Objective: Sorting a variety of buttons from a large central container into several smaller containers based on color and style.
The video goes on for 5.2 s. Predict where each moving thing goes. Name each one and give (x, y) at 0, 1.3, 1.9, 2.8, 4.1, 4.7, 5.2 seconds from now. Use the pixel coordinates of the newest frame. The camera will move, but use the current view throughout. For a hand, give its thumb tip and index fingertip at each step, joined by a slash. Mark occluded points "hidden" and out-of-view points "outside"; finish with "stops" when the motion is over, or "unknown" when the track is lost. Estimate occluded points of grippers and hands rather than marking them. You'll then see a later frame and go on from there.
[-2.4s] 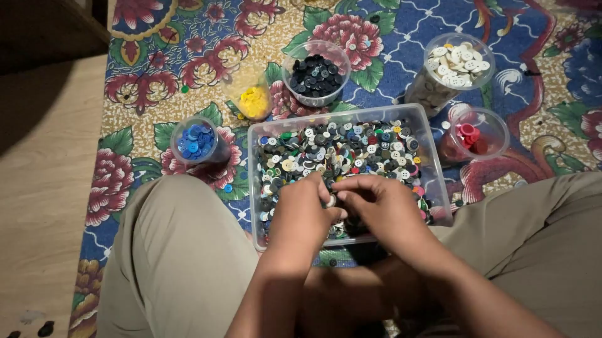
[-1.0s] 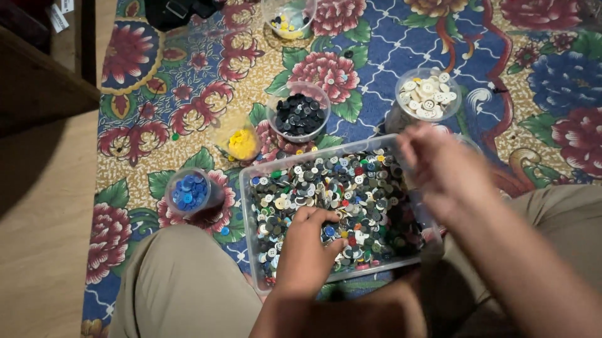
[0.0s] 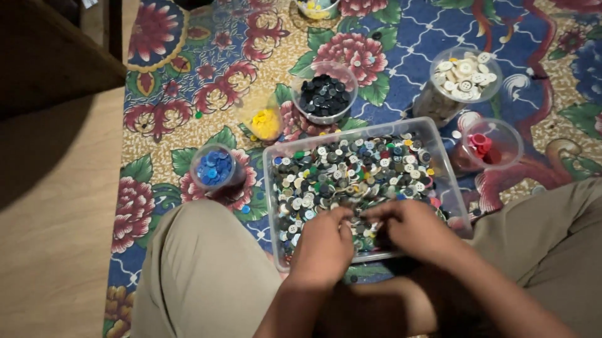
left hand: (343, 228)/(349, 216) (334, 227)/(330, 210) (334, 216)/(338, 207) (371, 221)/(378, 214) (363, 231)/(359, 212) (363, 251)/(363, 231) (366, 237)/(364, 246)
right hand: (393, 228)/(368, 220) (388, 218)/(386, 214) (386, 225)/(376, 213) (390, 215)/(372, 213) (453, 128)/(451, 111) (376, 231)/(361, 213) (398, 236)/(365, 224)

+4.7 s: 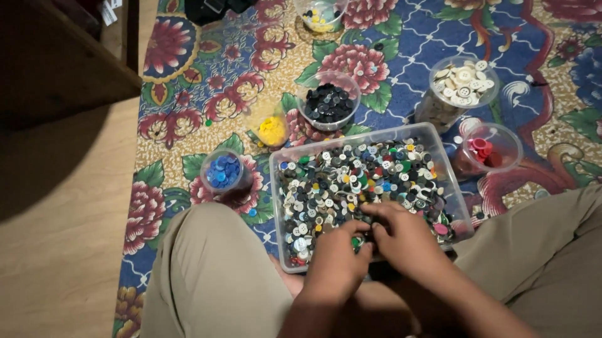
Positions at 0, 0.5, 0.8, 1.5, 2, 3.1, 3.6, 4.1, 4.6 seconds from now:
white button with dark ring: hidden hidden hidden hidden hidden (373, 222) (376, 215) (351, 206) (340, 218)
left hand: (366, 248)/(367, 229) (369, 235)/(368, 244) (333, 195)/(336, 195) (332, 209)/(334, 191) (338, 229)/(338, 219) (369, 223)/(369, 211) (368, 222)/(371, 212) (345, 211)/(347, 204) (334, 223)/(336, 217)
right hand: (380, 230)/(365, 212) (401, 234)/(369, 223) (417, 209)/(399, 198) (395, 208)/(387, 198) (390, 216)/(386, 204) (380, 226)/(371, 218) (380, 221)/(375, 215) (401, 207)/(402, 194) (376, 237)/(372, 228)

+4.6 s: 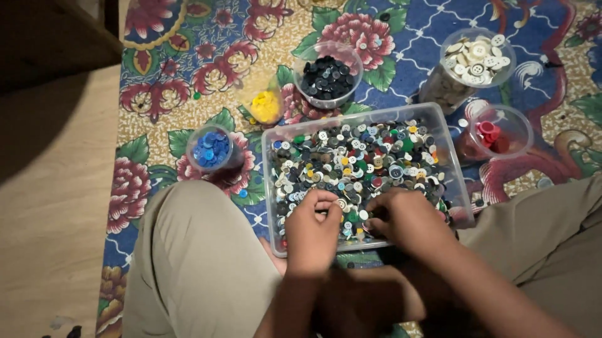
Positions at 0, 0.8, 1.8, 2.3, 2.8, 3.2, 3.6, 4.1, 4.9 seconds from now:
white button with dark ring: (340, 204) (345, 214) (366, 206) (377, 204) (377, 191) (378, 185) (382, 183) (393, 185) hidden
small white button: (363, 215) (370, 209) (378, 199) (382, 193) (388, 187) (394, 181) (402, 182) hidden hidden
left hand: (334, 209)/(336, 203) (336, 218)/(341, 212) (360, 212)/(363, 205) (370, 208)/(371, 204) (370, 193)/(370, 188) (376, 187)/(377, 182) (374, 189)/(378, 182) (376, 188)/(381, 184) (378, 201)/(374, 190)
right hand: (376, 223)/(372, 214) (378, 220)/(372, 210) (380, 208)/(368, 196) (386, 196)/(383, 184) (381, 198)/(379, 185) (394, 192)/(394, 172) (408, 195)/(400, 174) (403, 191)/(392, 183) (502, 84)/(534, 64)

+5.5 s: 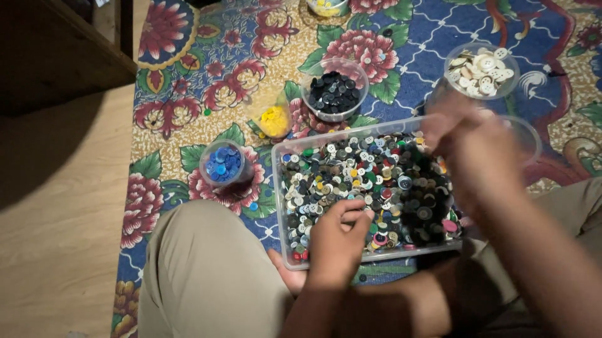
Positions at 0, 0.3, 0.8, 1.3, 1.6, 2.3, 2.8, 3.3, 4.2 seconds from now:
left hand: (368, 217)/(365, 208) (358, 228)/(356, 217) (363, 233)/(367, 235) (346, 227)/(341, 207) (344, 227)/(345, 206) (349, 219)/(346, 200) (353, 228)/(350, 197) (353, 238)/(338, 218) (331, 222)/(333, 204)
right hand: (449, 121)/(436, 114) (379, 219)/(367, 190) (409, 239)/(394, 235) (379, 214)/(361, 188) (401, 172)/(397, 153) (395, 201)/(388, 190) (373, 230)/(369, 205) (368, 239)/(364, 227) (375, 232)/(376, 221)

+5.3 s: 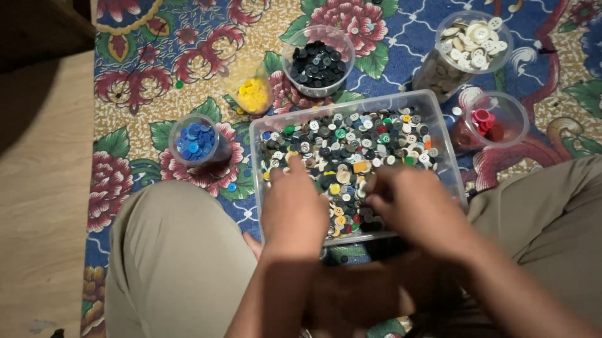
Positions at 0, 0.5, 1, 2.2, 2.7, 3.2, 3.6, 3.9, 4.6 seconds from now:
left hand: (316, 201)/(292, 166) (322, 219)/(304, 194) (312, 187)/(300, 168) (322, 185)/(305, 160) (330, 203)/(340, 185) (275, 201)/(285, 196) (301, 224)/(303, 213) (298, 223)/(301, 220) (296, 220)/(299, 203)
right hand: (373, 206)/(374, 200) (341, 227)/(348, 218) (360, 189)/(359, 173) (357, 191)/(354, 166) (383, 182)/(375, 174) (360, 222)/(354, 213) (335, 220)/(328, 211) (343, 217)/(339, 215) (310, 214)/(304, 203)

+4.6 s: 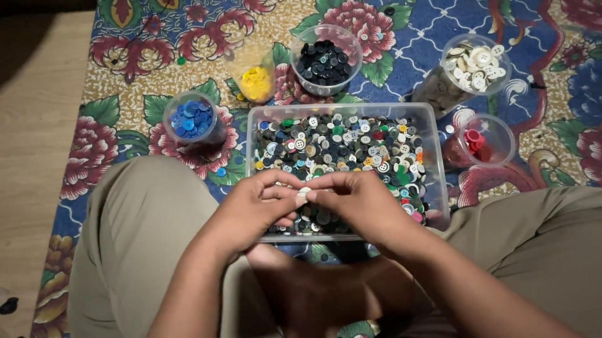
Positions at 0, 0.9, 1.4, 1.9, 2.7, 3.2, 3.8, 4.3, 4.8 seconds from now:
white round button: (305, 193) (415, 163) hidden hidden hidden hidden hidden hidden hidden
white-rimmed button: hidden hidden hidden hidden hidden (397, 210) (411, 195) (413, 193) (410, 186)
left hand: (300, 203)/(302, 188) (359, 210)/(355, 191) (361, 211)/(357, 195) (357, 208)/(355, 194) (323, 196)/(321, 169) (369, 209)/(372, 188) (364, 190)/(365, 177) (352, 160)/(352, 163) (379, 176)/(383, 169)
right hand: (313, 199)/(308, 188) (432, 163)/(419, 166) (507, 85)/(498, 75) (477, 96)/(497, 68) (401, 192)/(385, 180) (404, 218)/(402, 204) (414, 203)/(413, 201) (414, 203)/(416, 199) (414, 196)/(414, 183)

